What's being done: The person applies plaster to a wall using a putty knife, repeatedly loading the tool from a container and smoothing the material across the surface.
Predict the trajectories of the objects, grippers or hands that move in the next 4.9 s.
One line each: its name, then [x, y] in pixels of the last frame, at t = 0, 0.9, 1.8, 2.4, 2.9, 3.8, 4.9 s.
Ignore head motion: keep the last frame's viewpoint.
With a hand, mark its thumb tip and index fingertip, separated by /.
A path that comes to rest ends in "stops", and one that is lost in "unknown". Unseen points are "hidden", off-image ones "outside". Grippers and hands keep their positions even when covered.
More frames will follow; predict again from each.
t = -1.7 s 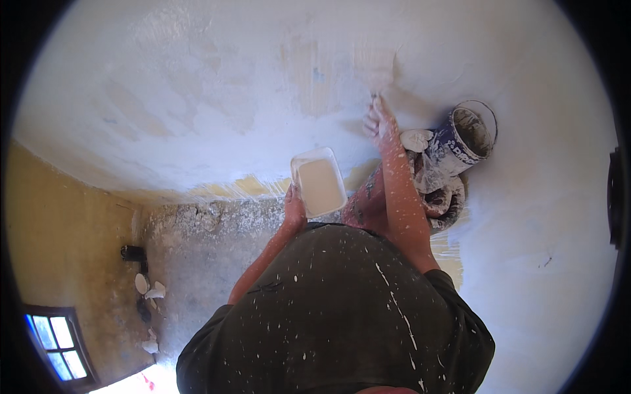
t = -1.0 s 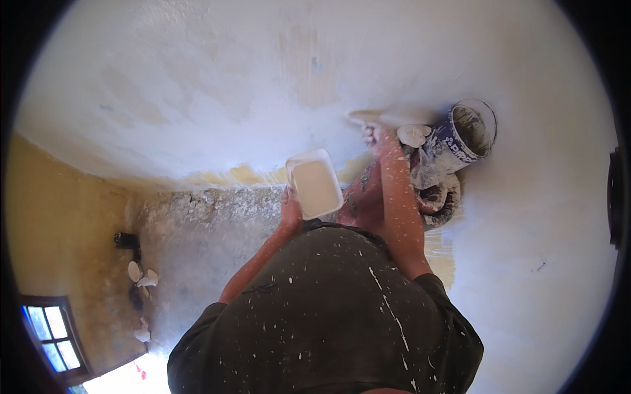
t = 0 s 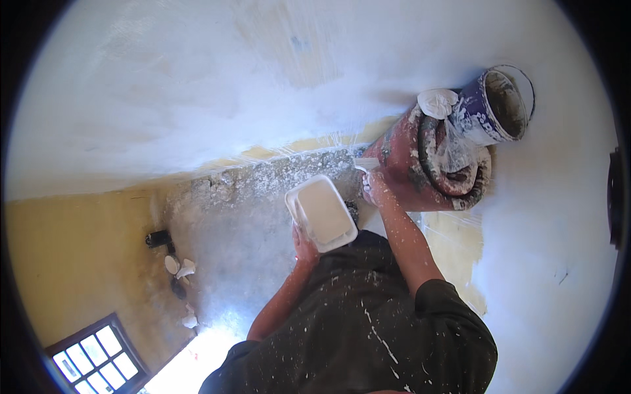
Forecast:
white rectangular plastic tub: [321, 213] [328, 202] [319, 222] [316, 207] [314, 200] [322, 190] [318, 182]
wide plaster-covered brush: [366, 164] [410, 36] [366, 136] [400, 92] [403, 71] outside outside
left hand: [305, 232]/[298, 218] [312, 223]/[305, 211] [298, 235]/[299, 226] [291, 218]/[295, 208] [289, 212]/[292, 204] [297, 201]/[297, 192] [293, 192]/[293, 183]
right hand: [365, 168]/[361, 169] [407, 85]/[398, 70] [367, 144]/[364, 146] [399, 102]/[395, 104] [408, 107]/[399, 102] [447, 59]/[431, 39] [448, 56]/[431, 24]

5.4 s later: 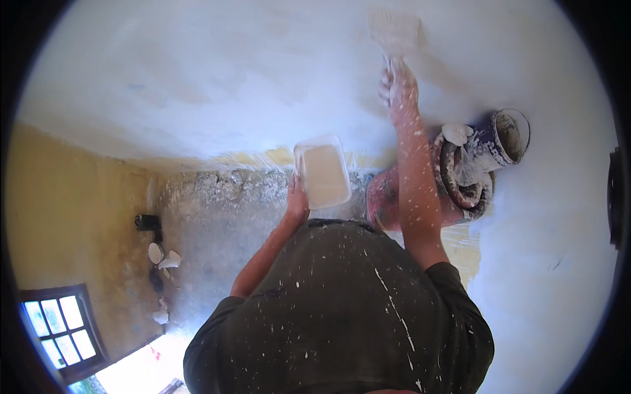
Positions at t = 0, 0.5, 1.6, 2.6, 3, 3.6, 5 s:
white rectangular plastic tub: [322, 173] [303, 191] [279, 201] [275, 196] [283, 194] [281, 195] [284, 191]
wide plaster-covered brush: [394, 34] [366, 128] [370, 101] [339, 85] hidden [331, 44] outside
left hand: [300, 178]/[300, 170] [279, 193]/[285, 188] [255, 204]/[261, 197] [256, 200]/[261, 192] [260, 194]/[269, 187] stops
right hand: [396, 61]/[387, 68] [372, 128]/[369, 133] [372, 110]/[372, 114] [345, 97]/[343, 97] unknown

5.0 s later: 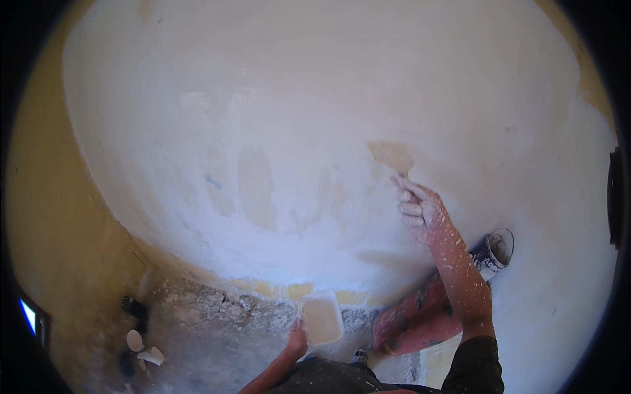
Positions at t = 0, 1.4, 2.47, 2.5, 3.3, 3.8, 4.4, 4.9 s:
white rectangular plastic tub: [321, 319] [319, 318] [309, 323] [309, 322] [297, 322] [296, 304] [295, 316] [291, 307]
wide plaster-covered brush: [392, 159] [408, 48] [381, 98] [380, 97] [383, 90] [398, 133] [364, 236] [415, 156]
left hand: [301, 321]/[304, 316] [298, 320]/[302, 315] [287, 328]/[290, 323] [287, 328]/[289, 324] [278, 328]/[281, 321] [278, 308]/[279, 303] [280, 318]/[281, 312] [275, 315]/[276, 308]
right hand: [409, 178]/[399, 180] [410, 60]/[403, 63] [390, 120]/[375, 120] [389, 120]/[375, 120] [394, 116]/[376, 119] [397, 157]/[386, 156] [365, 246]/[362, 248] [422, 166]/[422, 167]

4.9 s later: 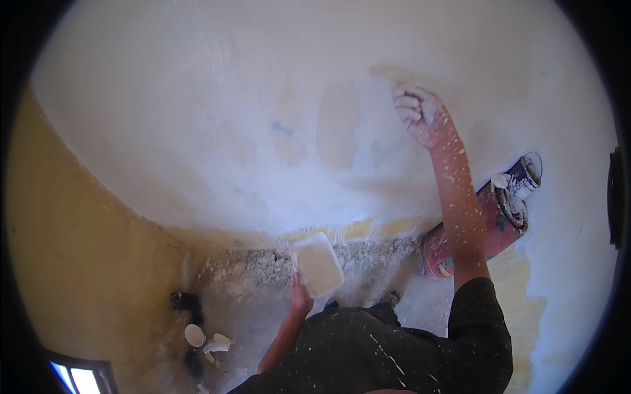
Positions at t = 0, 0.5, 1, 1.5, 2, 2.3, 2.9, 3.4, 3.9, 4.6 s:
white rectangular plastic tub: [317, 265] [317, 270] [313, 275] [312, 274] [317, 265] [334, 259] [358, 272] [359, 276] [358, 280] [353, 270]
wide plaster-covered brush: [392, 76] [376, 113] [361, 206] [383, 231] [372, 254] [361, 262] [365, 271] [366, 267] [352, 271] [355, 272]
left hand: [302, 277]/[304, 269] [297, 276]/[302, 269] [292, 282]/[297, 276] [293, 281]/[296, 273] [293, 272]/[295, 264] [313, 259]/[317, 252] [336, 272]/[340, 266] [336, 278]/[337, 269] [337, 274]/[341, 268] [332, 264]/[338, 259]
right hand: [406, 87]/[405, 88] [379, 143]/[375, 140] [363, 214]/[362, 218] [377, 256]/[379, 253] [377, 279]/[373, 279] [382, 281]/[383, 276] [379, 285]/[388, 285] [383, 281]/[390, 279] [370, 283]/[375, 282] [371, 290]/[383, 283]

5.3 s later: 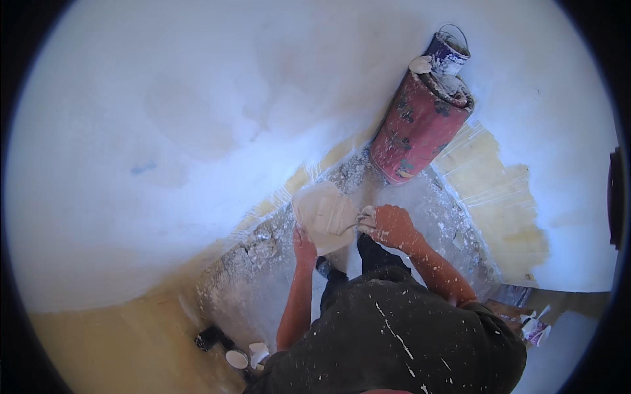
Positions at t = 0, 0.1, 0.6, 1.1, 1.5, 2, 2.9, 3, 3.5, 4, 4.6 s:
white rectangular plastic tub: [323, 219] [324, 216] [361, 169] [387, 142] [390, 111] [400, 97] [424, 112] [423, 112] [418, 117] [425, 115] [419, 121]
wide plaster-covered brush: [337, 216] [339, 211] [386, 152] [422, 111] [417, 90] [426, 56] [430, 35] [439, 23] outside [427, 46] [426, 14]
left hand: [306, 234]/[297, 221] [308, 231]/[298, 219] [344, 177]/[336, 172] [370, 143]/[364, 141] [376, 108]/[371, 108] [386, 92]/[380, 91] [416, 114]/[410, 114] [417, 114]/[410, 113] [412, 123]/[405, 121] [420, 121]/[414, 120] [415, 128]/[406, 127]
right hand: [364, 228]/[368, 217] [367, 225]/[371, 213] [413, 170]/[412, 163] [440, 130]/[434, 138] [433, 107]/[430, 117] [440, 72]/[433, 77] [437, 47]/[437, 51] [444, 30]/[445, 32] [452, 13]/[447, 14] [429, 50]/[431, 51] [437, 33]/[432, 35]

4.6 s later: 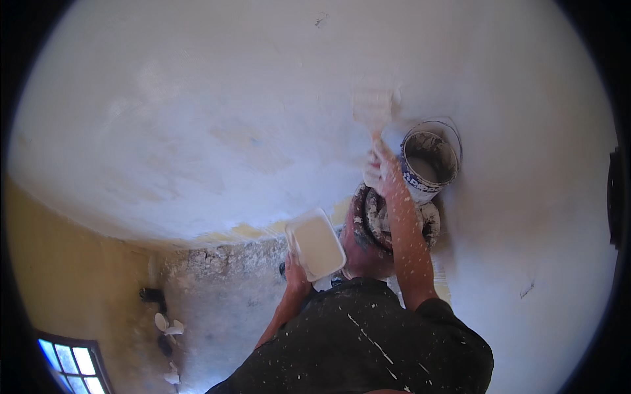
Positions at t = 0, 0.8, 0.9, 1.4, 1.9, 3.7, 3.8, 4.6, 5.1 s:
wide plaster-covered brush: [374, 108] [365, 74] [369, 94] [355, 162] [387, 108] outside [436, 14] hidden [398, 118]
left hand: [294, 251]/[297, 244] [291, 257]/[295, 250] [290, 257]/[294, 250] [287, 256]/[293, 249] [290, 254]/[295, 246] [293, 241]/[300, 234] [292, 242]/[299, 234] [302, 246]/[307, 239] [304, 246]/[308, 238]
right hand: [378, 142]/[374, 142] [382, 125]/[371, 114] [381, 142]/[374, 132] [356, 173]/[353, 174] [393, 143]/[387, 144] [459, 41]/[446, 38] [446, 54]/[438, 53] unknown

